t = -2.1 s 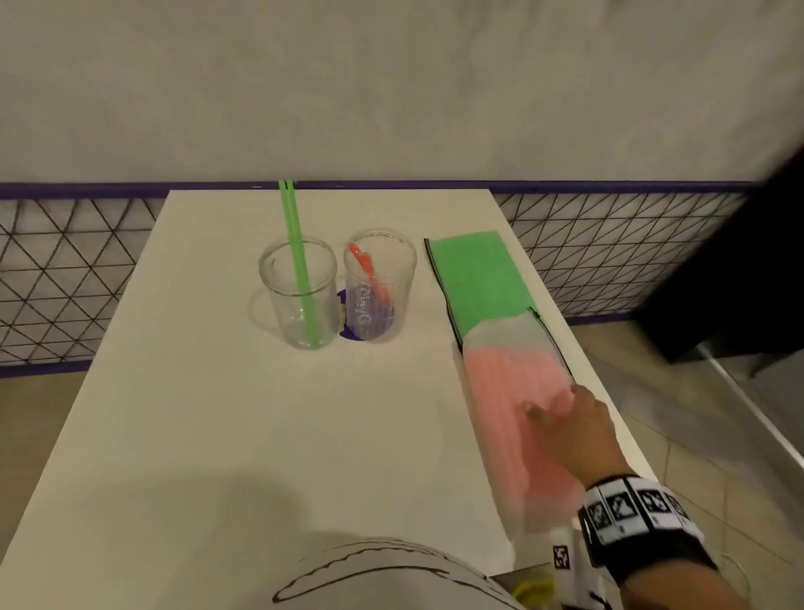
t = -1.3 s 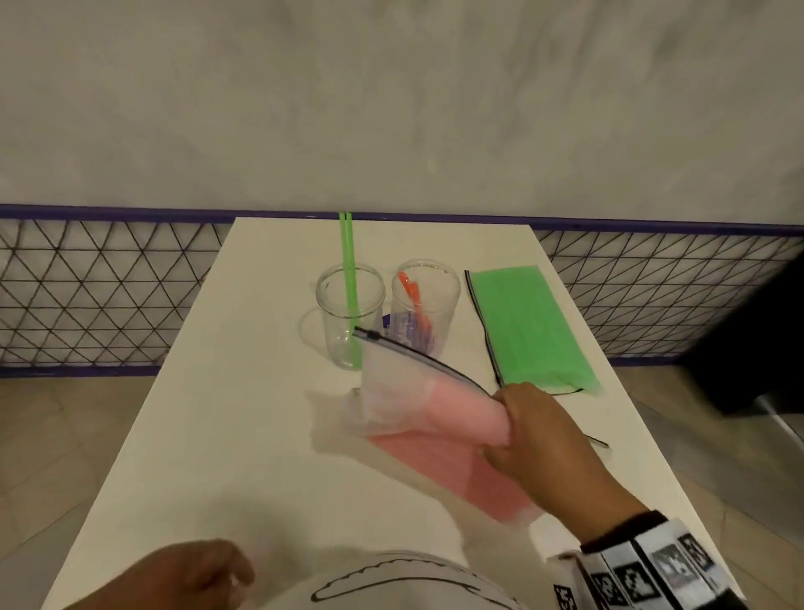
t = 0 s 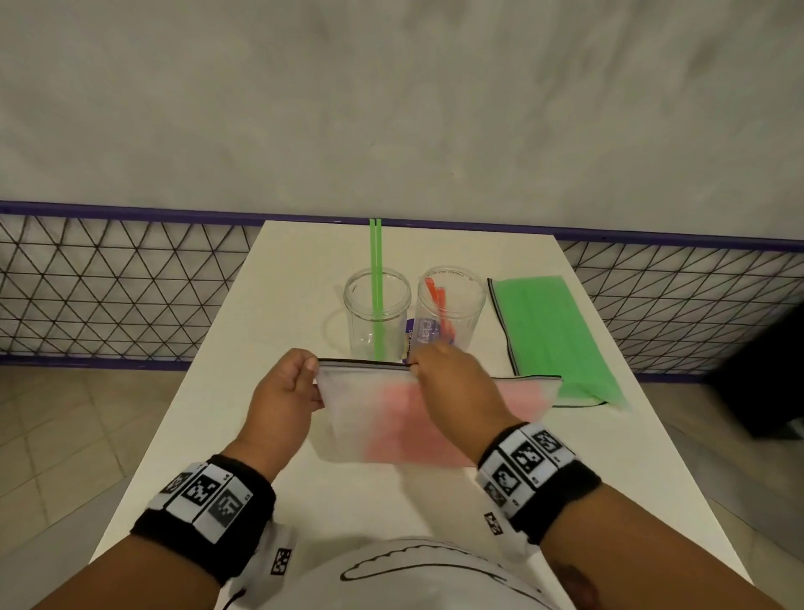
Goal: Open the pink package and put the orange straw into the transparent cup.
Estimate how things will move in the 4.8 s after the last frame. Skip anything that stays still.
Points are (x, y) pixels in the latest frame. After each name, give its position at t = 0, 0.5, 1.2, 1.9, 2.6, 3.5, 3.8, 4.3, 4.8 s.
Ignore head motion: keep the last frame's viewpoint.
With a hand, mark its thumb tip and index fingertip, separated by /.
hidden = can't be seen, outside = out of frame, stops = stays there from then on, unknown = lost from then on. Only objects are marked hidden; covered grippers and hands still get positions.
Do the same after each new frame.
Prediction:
pink translucent zip pouch: (427, 415) (405, 429) (398, 448) (403, 465) (416, 460) (429, 448) (444, 443) stops
bunch of orange straws: hidden hidden hidden hidden hidden (434, 411) (453, 352) (557, 207) (484, 290)
left hand: (310, 363)/(318, 378) (414, 381)/(415, 355) (410, 389)/(410, 391) (384, 440)/(391, 399) (365, 504)/(369, 407) (371, 443)/(390, 413) (379, 411)/(406, 371) (484, 351)/(439, 308) (491, 339)/(437, 310)
right hand: (432, 376)/(417, 379) (450, 398)/(436, 390) (423, 444)/(431, 421) (388, 439)/(377, 409) (410, 457)/(397, 425) (419, 424)/(402, 421) (434, 366)/(413, 356) (541, 204)/(556, 185) (475, 287)/(473, 282)

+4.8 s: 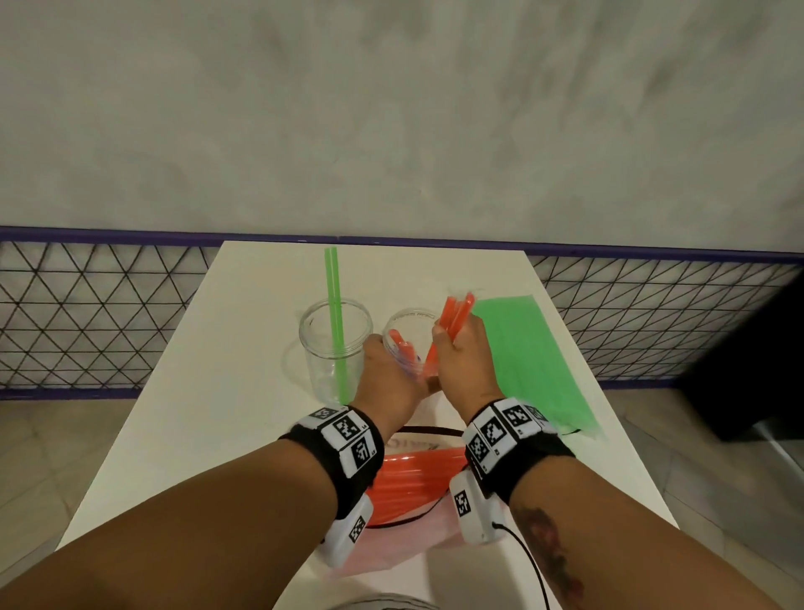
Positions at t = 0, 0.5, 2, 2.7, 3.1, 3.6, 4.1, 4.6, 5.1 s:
pink translucent zip pouch: (412, 506) (412, 506) (388, 521) (417, 512) (417, 512) (417, 512) (417, 512) (417, 512) (387, 512)
transparent cup for orange straws: (413, 352) (417, 365) (416, 371) (419, 364) (425, 366) (423, 372) (418, 373) (420, 377) (420, 382)
bunch of orange straws: (445, 335) (423, 364) (423, 364) (423, 364) hidden hidden hidden hidden hidden
bunch of orange straws: hidden hidden (381, 454) (532, 289) (475, 301) (415, 340) hidden hidden hidden
left hand: (457, 379)/(401, 344) (421, 414)/(408, 388) (346, 538)/(338, 455) (450, 390)/(400, 325) (460, 385)/(399, 328) (442, 356)/(408, 326) (455, 389)/(412, 336) (451, 398)/(409, 336) (352, 471)/(357, 469)
right hand: (440, 321)/(438, 314) (430, 350)/(479, 307) (377, 459)/(371, 458) (532, 256)/(535, 231) (477, 273)/(476, 251) (409, 346)/(456, 304) (383, 340)/(437, 283) (414, 327)/(445, 313) (392, 389)/(388, 382)

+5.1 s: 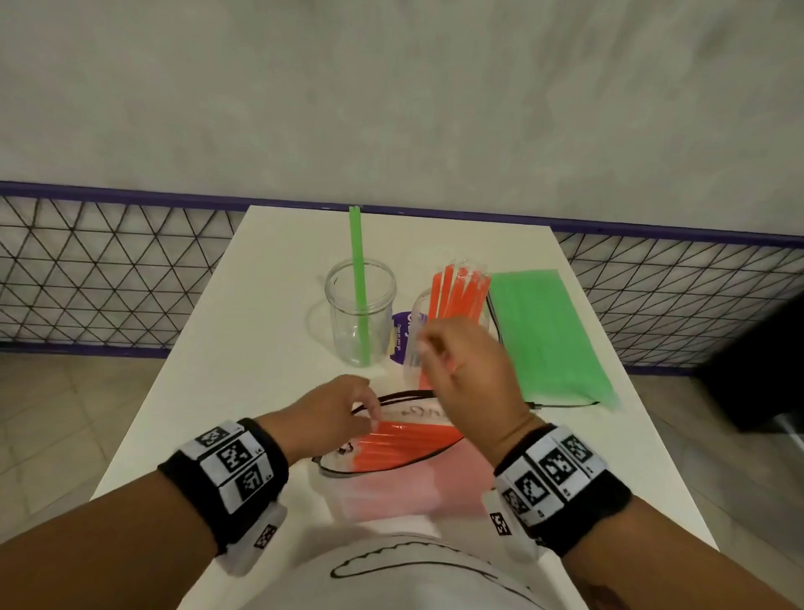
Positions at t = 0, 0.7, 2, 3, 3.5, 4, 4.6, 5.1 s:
pink translucent zip pouch: (408, 462) (395, 472) (424, 475) (424, 475) (424, 475) (424, 475) (388, 488) (393, 496)
bunch of orange straws: hidden (390, 450) (520, 235) hidden hidden hidden hidden hidden
left hand: (375, 424)/(379, 421) (339, 439)/(351, 425) (408, 348)/(409, 294) (472, 342)/(440, 288) (474, 344)/(426, 292) (370, 406)/(385, 405) (355, 481)/(359, 412) (344, 480)/(354, 412)
right hand: (420, 342)/(415, 336) (392, 455)/(393, 443) (523, 204)/(522, 193) (441, 303)/(433, 257) (453, 304)/(437, 263) (396, 368)/(390, 377) (392, 469)/(391, 446) (403, 461)/(401, 456)

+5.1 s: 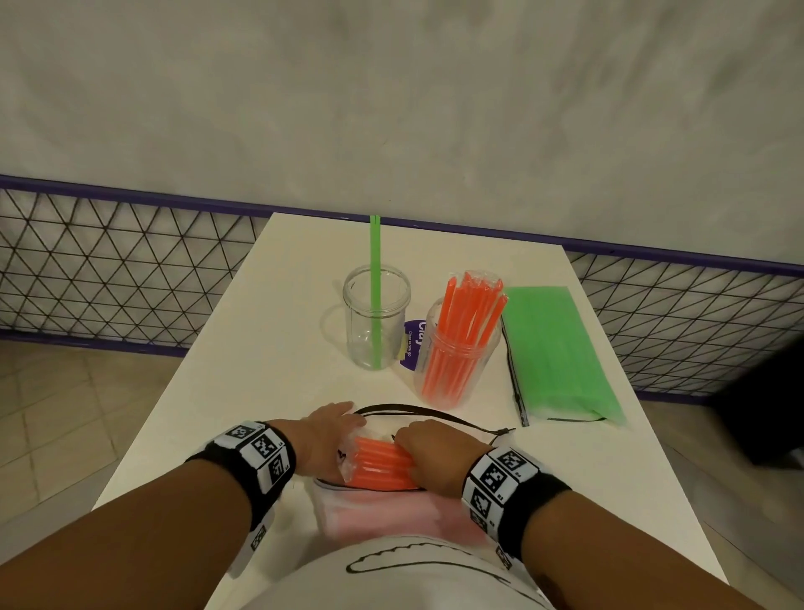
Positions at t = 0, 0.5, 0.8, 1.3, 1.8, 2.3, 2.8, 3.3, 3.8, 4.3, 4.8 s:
pink translucent zip pouch: (400, 488) (420, 481) (420, 481) (420, 481) (420, 481) (420, 481) (397, 494) (395, 490) (401, 483) (424, 483) (424, 483)
bunch of orange straws: (394, 462) (442, 382) (485, 316) (508, 302) hidden hidden hidden hidden hidden hidden hidden
bunch of orange straws: hidden hidden hidden hidden hidden hidden (385, 474) (395, 441) (434, 368) (515, 284) hidden
left hand: (350, 477)/(363, 412) (366, 442)/(371, 406) (419, 373)/(427, 332) (463, 350)/(441, 334) (468, 353)/(441, 344) (418, 372)/(404, 368) (339, 468)/(361, 443) (341, 460)/(358, 448) (368, 429)/(374, 411) (486, 356)/(437, 272) (480, 353)/(454, 301)
right hand: (409, 462)/(407, 457) (422, 379)/(414, 374) (478, 295)/(471, 282) (482, 297)/(487, 291) (461, 319)/(444, 271) (426, 361)/(409, 357) (390, 477)/(395, 462) (404, 449)/(402, 447) (412, 351)/(400, 352) (504, 259)/(504, 252) (450, 302)/(448, 244)

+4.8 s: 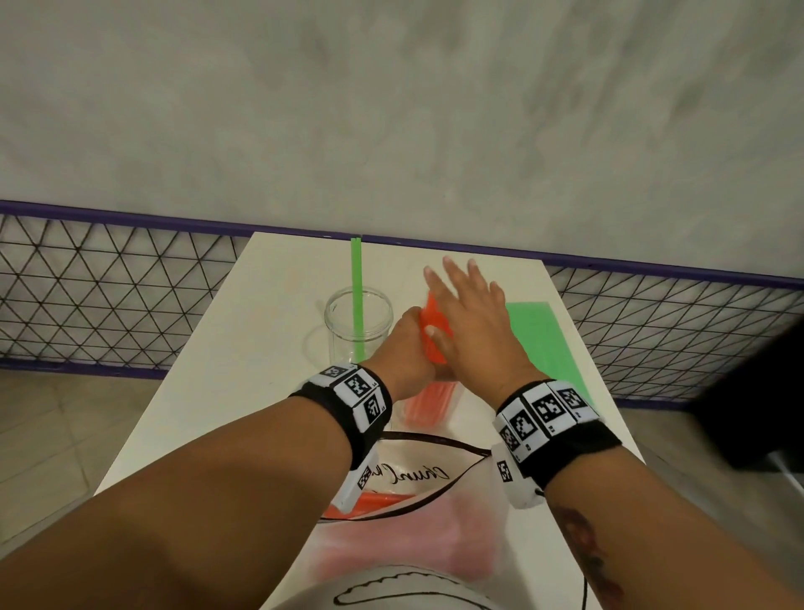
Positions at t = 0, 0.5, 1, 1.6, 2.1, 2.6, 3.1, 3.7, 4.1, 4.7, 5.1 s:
pink translucent zip pouch: (412, 511) (412, 511) (380, 520) (357, 529) (400, 526) (400, 526) (400, 526) (400, 526) (400, 526) (355, 543) (374, 501)
bunch of orange straws: hidden hidden hidden (363, 509) (407, 425) (490, 305) hidden hidden hidden hidden hidden
left hand: (463, 375)/(436, 322) (464, 379)/(409, 301) (329, 492)/(343, 490) (323, 498)/(346, 488) (353, 476)/(351, 452) (465, 376)/(417, 295) (473, 374)/(438, 330) (457, 378)/(432, 328) (458, 378)/(403, 323) (325, 488)/(343, 484) (337, 446)/(358, 448)
right hand: (432, 325)/(428, 268) (442, 346)/(424, 287) (376, 501)/(378, 487) (370, 509)/(371, 490) (381, 424)/(368, 420) (474, 285)/(477, 278) (441, 293)/(454, 241) (453, 363)/(434, 320) (447, 342)/(424, 314) (367, 546)/(370, 512) (395, 478)/(372, 452)

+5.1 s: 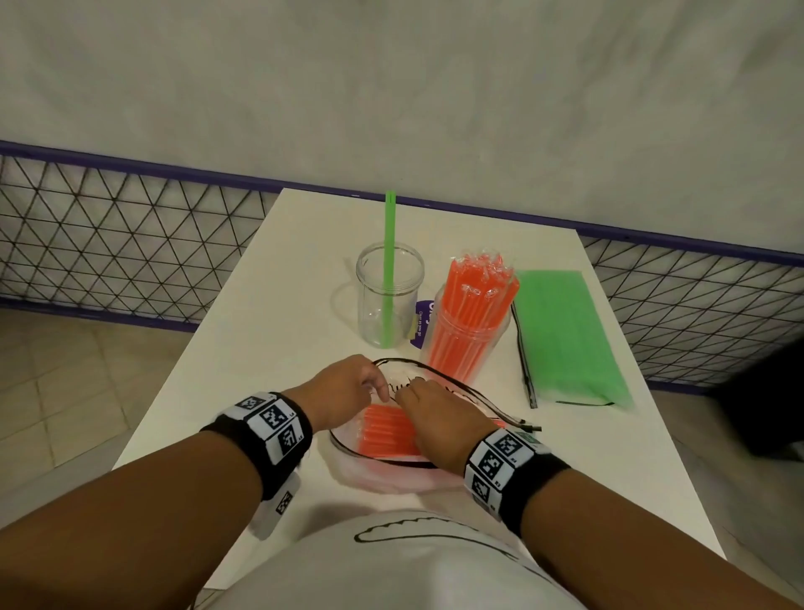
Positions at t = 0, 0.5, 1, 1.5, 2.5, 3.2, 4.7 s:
pink translucent zip pouch: (408, 436) (411, 445) (409, 454) (429, 450) (429, 450) (429, 450) (413, 464)
bunch of orange straws: hidden hidden (399, 442) (490, 303) hidden hidden hidden
left hand: (365, 394)/(385, 397) (368, 459)/(381, 398) (365, 464)/(376, 407) (404, 397)/(401, 354) (499, 336)/(472, 281) (441, 342)/(431, 319) (362, 449)/(386, 428)
right hand: (419, 428)/(398, 402) (416, 431)/(408, 419) (415, 449)/(412, 441) (473, 289)/(457, 288) (481, 238)/(516, 161) (446, 293)/(455, 257) (414, 417)/(400, 416)

